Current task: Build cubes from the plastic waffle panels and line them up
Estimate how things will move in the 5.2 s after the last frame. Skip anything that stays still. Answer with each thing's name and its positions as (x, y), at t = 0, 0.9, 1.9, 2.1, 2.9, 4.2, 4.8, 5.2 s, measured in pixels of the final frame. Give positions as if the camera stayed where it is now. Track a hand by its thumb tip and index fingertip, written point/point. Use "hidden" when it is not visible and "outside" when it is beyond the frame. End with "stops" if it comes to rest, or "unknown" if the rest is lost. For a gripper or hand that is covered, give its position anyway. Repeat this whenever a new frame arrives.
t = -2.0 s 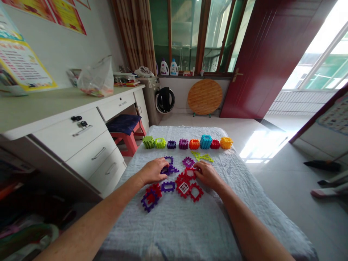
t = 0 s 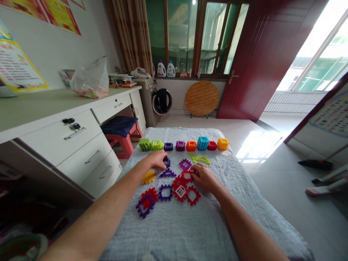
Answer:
dark purple square frame panel: (166, 162) (170, 144) hidden hidden hidden hidden hidden hidden
dark purple square frame panel: (167, 164) (170, 145) hidden hidden hidden hidden hidden hidden
yellow square waffle panel: (148, 177) (148, 177) (149, 176) (153, 169) (172, 162) (194, 143) (223, 141) (223, 142)
left hand: (164, 168)/(167, 161) (167, 149)/(170, 144) (147, 184)/(152, 174) (153, 176)/(156, 166) (156, 166)/(160, 162) stops
right hand: (194, 175)/(190, 173) (194, 175)/(191, 174) (194, 175)/(190, 173) (194, 175)/(191, 174) (195, 175)/(192, 174) (195, 150)/(191, 140) (230, 143)/(224, 137) (229, 144)/(223, 138)

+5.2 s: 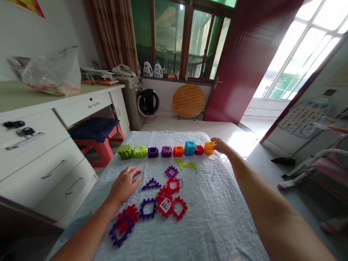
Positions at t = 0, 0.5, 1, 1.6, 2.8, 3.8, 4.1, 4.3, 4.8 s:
red open frame panel: (173, 186) (173, 186) (173, 186) (174, 184) (180, 178) (181, 181) stops
red panel with white window: (165, 205) (165, 205) (165, 205) (165, 205) (165, 205) (193, 177) (190, 176) (182, 181) (182, 182)
right hand: (215, 148)/(210, 142) (215, 147)/(211, 141) (196, 167)/(192, 163) (176, 188)/(173, 181) (187, 183)/(185, 183) (196, 184)/(187, 171) (194, 183)/(184, 168) (188, 188)/(176, 171) (180, 187)/(176, 171)

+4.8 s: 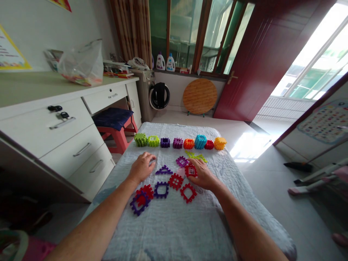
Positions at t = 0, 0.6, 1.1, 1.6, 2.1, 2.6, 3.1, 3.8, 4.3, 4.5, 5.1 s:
red open frame panel: (190, 172) (212, 147) (210, 143) (209, 143) (208, 143) hidden hidden hidden hidden hidden hidden
red panel with white window: (192, 171) (214, 147) (211, 141) stops
magenta window panel: (182, 162) (182, 162) (182, 162) (182, 162) (182, 162) (182, 162) (180, 161) (181, 161) (180, 140) stops
right hand: (190, 175)/(187, 160) (212, 153)/(210, 140) (211, 145)/(208, 133) unknown

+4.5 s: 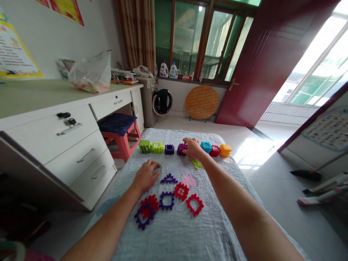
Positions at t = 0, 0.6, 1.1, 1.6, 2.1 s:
red four-pane window panel: (181, 191) (181, 191) (181, 191) (181, 191) (186, 176)
right hand: (184, 151)/(183, 142) (183, 153)/(182, 141) (183, 153)/(181, 140) (182, 184)/(181, 174) (187, 181)/(183, 180)

